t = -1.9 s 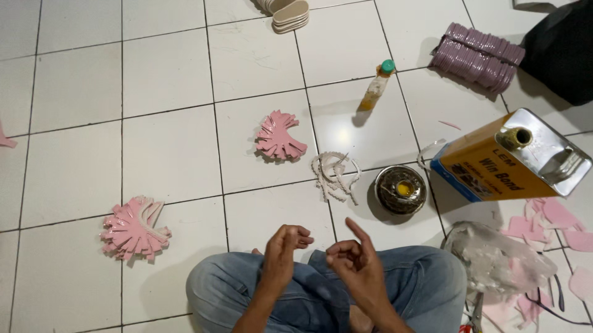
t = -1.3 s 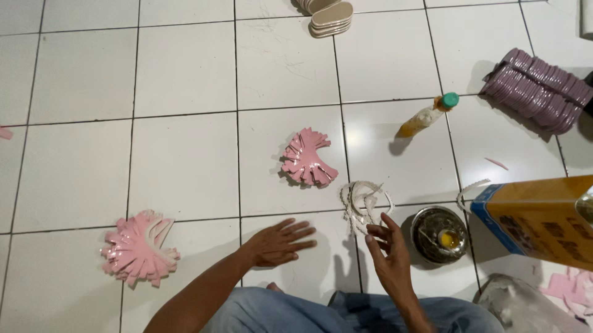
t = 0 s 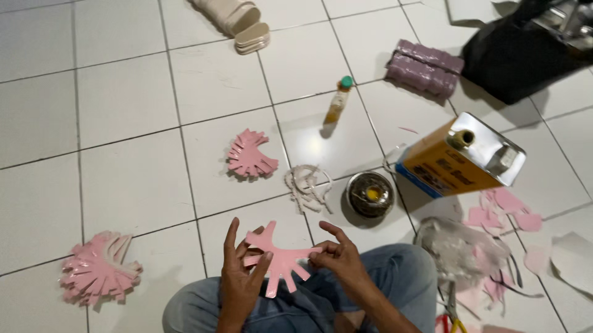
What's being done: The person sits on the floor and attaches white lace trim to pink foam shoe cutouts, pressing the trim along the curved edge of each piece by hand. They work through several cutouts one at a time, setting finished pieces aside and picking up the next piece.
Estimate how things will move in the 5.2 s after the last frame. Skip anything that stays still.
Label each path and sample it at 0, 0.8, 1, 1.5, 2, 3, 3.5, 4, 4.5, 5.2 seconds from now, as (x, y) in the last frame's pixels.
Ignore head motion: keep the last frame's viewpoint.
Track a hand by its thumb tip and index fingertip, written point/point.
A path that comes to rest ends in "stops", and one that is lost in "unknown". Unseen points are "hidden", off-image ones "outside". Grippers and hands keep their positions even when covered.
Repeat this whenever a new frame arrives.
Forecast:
pink foam shoe cutout: (281, 259) (286, 285) (288, 283) (299, 274) (310, 278) (317, 296) (322, 307) (318, 312) (312, 289) (317, 299)
left hand: (268, 255)/(236, 221) (270, 277)/(268, 259) (270, 275)/(269, 258) (283, 262)/(282, 246) (297, 263)/(291, 240) (307, 281)/(302, 254) (309, 290)/(306, 260) (307, 294)/(304, 261) (305, 292)/(293, 248) (309, 295)/(299, 250)
right hand: (313, 254)/(321, 226) (356, 209)/(368, 189) (359, 211)/(371, 192) (363, 215)/(371, 205) (338, 259)/(327, 238) (336, 270)/(317, 254) (341, 269)/(322, 253) (341, 293)/(319, 279) (331, 286)/(337, 245) (337, 274)/(322, 257)

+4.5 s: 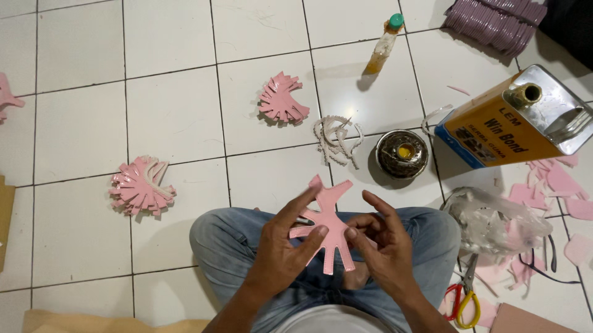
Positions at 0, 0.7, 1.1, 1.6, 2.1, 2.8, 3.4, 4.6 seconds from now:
pink foam shoe cutout: (331, 228) (334, 236) (335, 239) (327, 239) (326, 208) (299, 202) (308, 196) (335, 205)
left hand: (324, 228)/(317, 186) (327, 232)/(323, 190) (328, 236)/(325, 193) (324, 234)/(324, 193) (303, 217)/(273, 169) (301, 219)/(295, 192) (311, 213)/(305, 186) (334, 225)/(334, 189)
right hand: (350, 232)/(362, 196) (358, 222)/(345, 201) (360, 227)/(342, 206) (356, 245)/(340, 226) (350, 228)/(367, 191) (389, 165)/(402, 153) (395, 173)/(408, 160) (368, 210)/(355, 186)

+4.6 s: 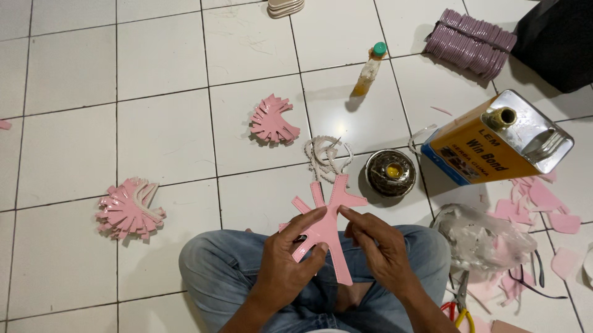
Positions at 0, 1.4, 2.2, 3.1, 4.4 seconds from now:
pink foam shoe cutout: (325, 227) (319, 238) (315, 208) (318, 212) (291, 207)
left hand: (324, 247)/(323, 211) (319, 256)/(323, 219) (322, 248)/(314, 212) (319, 254)/(318, 217) (297, 251)/(292, 214)
right hand: (357, 230)/(344, 207) (358, 254)/(334, 230) (334, 256)/(344, 214) (343, 257)/(324, 239) (388, 188)/(399, 175)

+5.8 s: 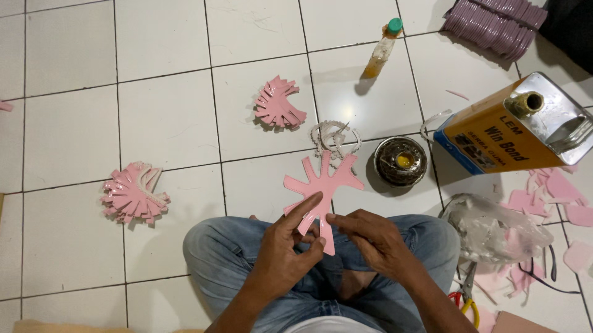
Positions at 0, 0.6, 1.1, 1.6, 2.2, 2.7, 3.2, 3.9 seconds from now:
pink foam shoe cutout: (322, 190) (320, 189) (320, 188) (322, 189) (314, 186) (304, 192) (306, 190) (311, 180)
left hand: (323, 241)/(321, 192) (321, 242)/(319, 194) (319, 242)/(317, 193) (322, 241)/(320, 194) (318, 237)/(310, 191) (311, 238)/(308, 203) (312, 239)/(308, 202) (317, 231)/(312, 193)
right hand: (352, 235)/(331, 215) (356, 244)/(338, 228) (350, 247)/(332, 233) (357, 247)/(334, 226) (353, 269)/(336, 253) (396, 174)/(408, 167) (390, 171)/(400, 159) (391, 179)/(402, 163)

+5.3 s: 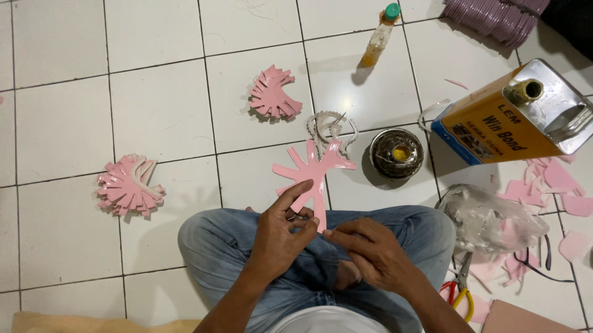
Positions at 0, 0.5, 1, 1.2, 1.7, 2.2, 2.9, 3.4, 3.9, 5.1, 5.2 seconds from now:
pink foam shoe cutout: (312, 173) (313, 173) (289, 172) (279, 177) (285, 175) (291, 175) (298, 177) (299, 160) (270, 186) (303, 222) (302, 222)
left hand: (316, 221)/(311, 182) (318, 224)/(311, 184) (292, 221)/(283, 187) (287, 221)/(277, 185) (289, 220)/(281, 187) (295, 223)/(287, 188) (303, 221)/(296, 188) (320, 206)/(296, 169) (297, 237)/(260, 192) (277, 204)/(285, 198) (275, 206)/(283, 201)
right hand: (352, 250)/(330, 234) (350, 242)/(329, 225) (441, 190)/(456, 167) (520, 137)/(569, 114) (514, 119)/(537, 111) (522, 121)/(535, 117) (522, 111)/(527, 115) (373, 202)/(382, 173) (330, 206)/(353, 173) (337, 220)/(345, 183) (348, 189)/(358, 163)

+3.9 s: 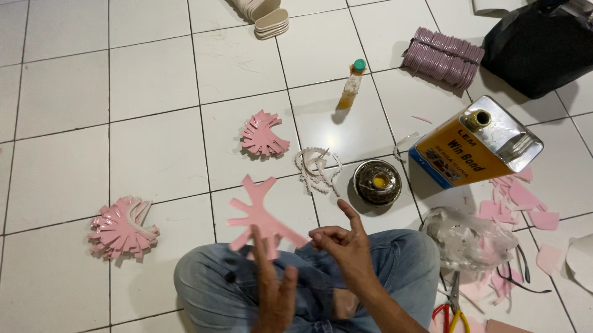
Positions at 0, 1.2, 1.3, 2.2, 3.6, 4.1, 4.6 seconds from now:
pink foam shoe cutout: (261, 220) (295, 253) (293, 253) (284, 248) (308, 237) stops
white lace trim strip: (315, 164) (315, 164) (315, 164) (326, 155) (329, 233) (305, 228) (296, 231)
left hand: (289, 264)/(252, 226) (269, 236)/(276, 231) (267, 239)/(274, 234) (256, 236)/(262, 231) (283, 233)/(290, 222) (292, 237)/(297, 226) (292, 239)/(299, 230)
right hand: (318, 235)/(338, 203) (326, 249)/(331, 213) (334, 219)/(342, 194) (323, 154)/(337, 130) (337, 234)/(360, 180) (309, 244)/(326, 204) (304, 244)/(311, 215)

